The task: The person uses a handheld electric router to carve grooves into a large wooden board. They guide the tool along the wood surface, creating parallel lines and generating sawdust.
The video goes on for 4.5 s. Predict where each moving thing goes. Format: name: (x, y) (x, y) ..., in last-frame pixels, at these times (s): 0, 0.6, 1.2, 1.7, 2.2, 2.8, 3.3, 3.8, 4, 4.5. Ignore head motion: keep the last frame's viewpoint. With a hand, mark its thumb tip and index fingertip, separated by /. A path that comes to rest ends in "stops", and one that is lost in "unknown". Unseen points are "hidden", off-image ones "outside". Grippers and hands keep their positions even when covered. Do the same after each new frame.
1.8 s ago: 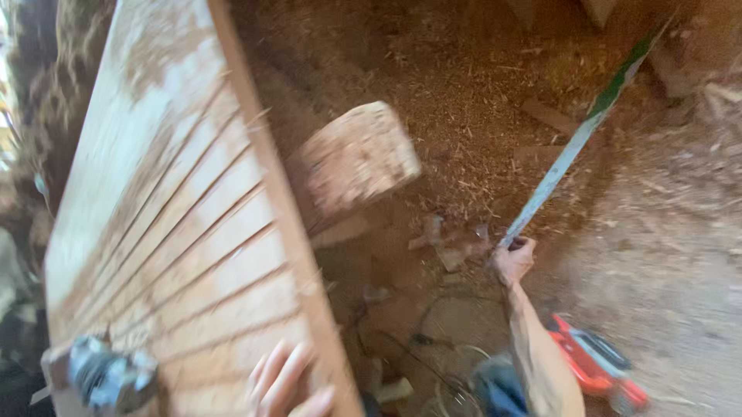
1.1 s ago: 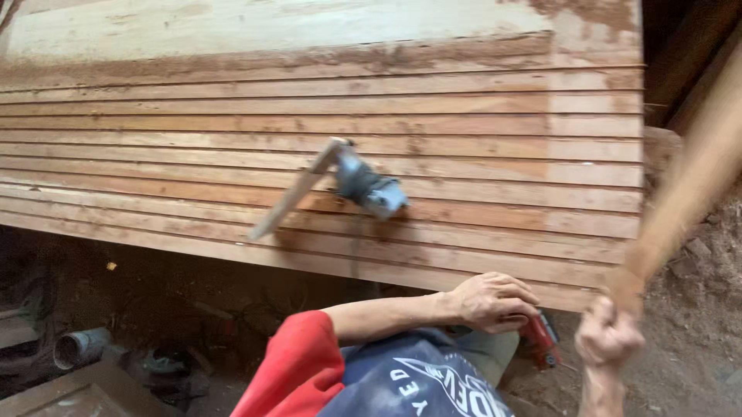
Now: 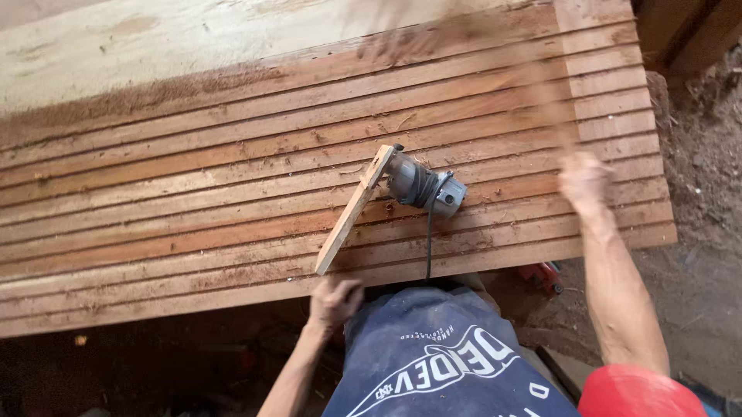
long thin wooden strip with green and pale blue paint: (539, 81) (377, 107) outside (521, 108) (462, 103) (324, 25) (212, 104) (213, 117) (264, 146) (200, 160)
left hand: (358, 284)/(359, 281) (308, 259)/(302, 257) (306, 256)/(301, 256) (305, 257)/(300, 256) (307, 257)/(303, 256) (187, 276)/(181, 275) (155, 276)/(150, 274) (155, 276)/(150, 273) (166, 275)/(158, 273) (120, 299)/(114, 298)
right hand: (565, 155)/(565, 152) (476, 170)/(481, 156) (707, 187)/(707, 193) (584, 206)/(579, 206) (577, 201)/(573, 194) (428, 92)/(427, 92) (250, 203)/(240, 191) (249, 226)/(247, 208) (240, 252)/(242, 242) (210, 259)/(207, 259)

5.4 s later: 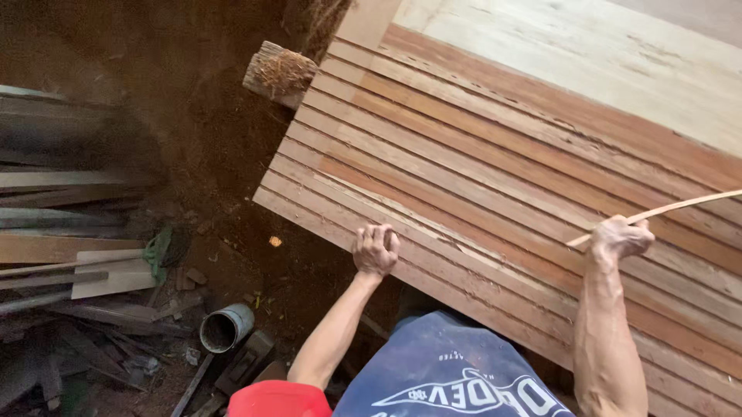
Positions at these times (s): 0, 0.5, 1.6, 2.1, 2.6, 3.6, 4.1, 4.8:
long thin wooden strip with green and pale blue paint: (701, 199) (261, 128) outside outside outside (327, 234) (673, 176) outside
left hand: (391, 233)/(388, 227) (392, 235)/(386, 227) (391, 231)/(388, 224) (506, 269)/(510, 260) (512, 276)/(513, 267) (418, 250)/(412, 240) (421, 250)/(415, 239) (424, 250)/(418, 236)
right hand: (559, 196)/(565, 186) (404, 201)/(387, 193) (635, 407)/(635, 406) outside outside (445, 292)/(437, 274) (567, 207)/(560, 214) (634, 338)/(630, 337)

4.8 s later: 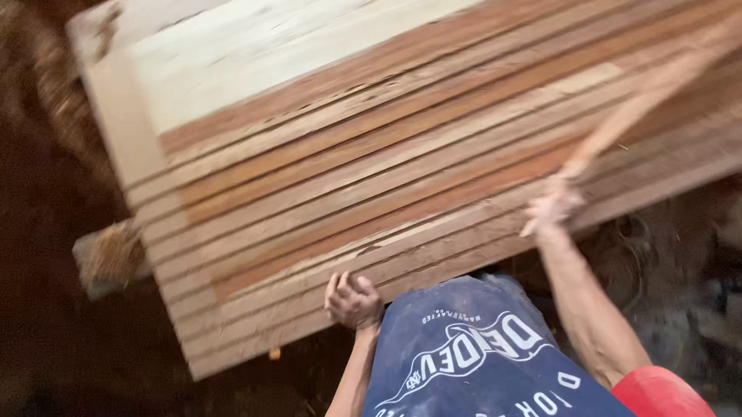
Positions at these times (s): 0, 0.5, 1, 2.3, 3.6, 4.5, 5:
long thin wooden strip with green and pale blue paint: (643, 102) (532, 91) (481, 84) (665, 18) outside outside outside
left hand: (358, 278)/(344, 273) (392, 242)/(382, 231) (520, 182)/(512, 166) (702, 97)/(679, 65) (682, 147)/(685, 124) (554, 60)/(537, 45) outside
right hand: (548, 187)/(546, 188) (554, 201)/(551, 198) (627, 154)/(627, 141) outside outside outside outside

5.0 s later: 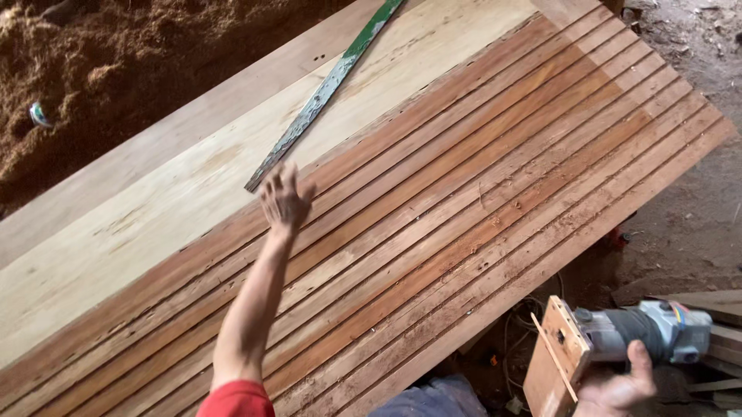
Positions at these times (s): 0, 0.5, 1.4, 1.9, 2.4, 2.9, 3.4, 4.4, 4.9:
corded trim router with wooden guide base: (603, 336) outside outside outside outside outside outside outside outside
left hand: (314, 185)/(292, 164) (254, 308)/(242, 293) outside outside outside outside outside outside outside
right hand: (637, 346)/(610, 323) outside/(512, 364) outside outside outside outside outside outside outside

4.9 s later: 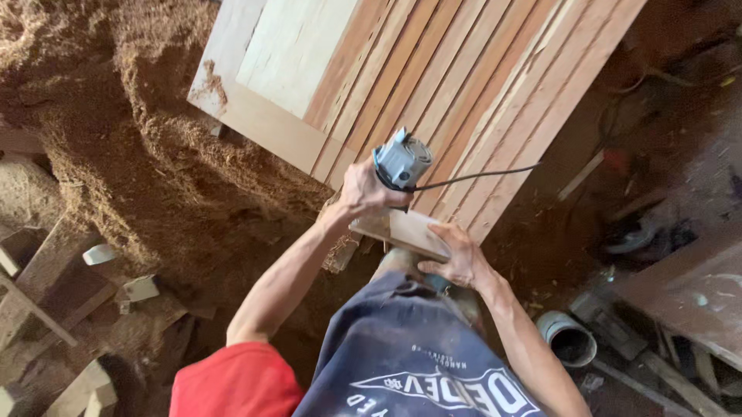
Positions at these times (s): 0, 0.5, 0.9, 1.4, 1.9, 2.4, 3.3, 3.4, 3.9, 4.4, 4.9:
corded trim router with wooden guide base: (394, 180) (376, 149) (330, 143) (303, 165) (295, 179) (292, 185) (289, 189) (288, 190) (291, 186) (293, 179) (300, 163)
left hand: (409, 196)/(391, 160) (384, 158)/(384, 130) (341, 159)/(342, 133) (311, 180)/(307, 140) (300, 181)/(296, 150) (295, 185)/(293, 158) (292, 186)/(291, 165) (290, 184)/(291, 165) (291, 183)/(291, 164) (300, 180)/(296, 156) (312, 178)/(303, 137)
right hand: (420, 269)/(430, 225) (397, 230)/(413, 191) (372, 209)/(382, 176) (354, 212)/(359, 185) (345, 214)/(350, 187) (343, 213)/(345, 186) (340, 214)/(343, 189) (340, 215)/(343, 190) (337, 208)/(341, 183) (315, 190)/(328, 173) (321, 179)/(330, 155)

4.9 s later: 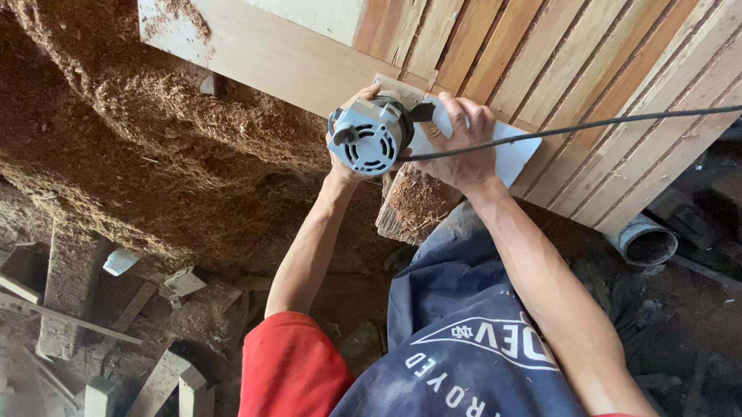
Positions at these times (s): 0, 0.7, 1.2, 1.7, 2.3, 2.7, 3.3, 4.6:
corded trim router with wooden guide base: (374, 133) (385, 103) (414, 28) outside outside outside outside outside
left hand: (406, 161)/(374, 89) (418, 134)/(382, 61) (444, 57)/outside outside outside outside outside outside
right hand: (404, 147)/(419, 108) (422, 140)/(430, 87) (434, 85)/(460, 6) (465, 1)/outside outside outside outside outside

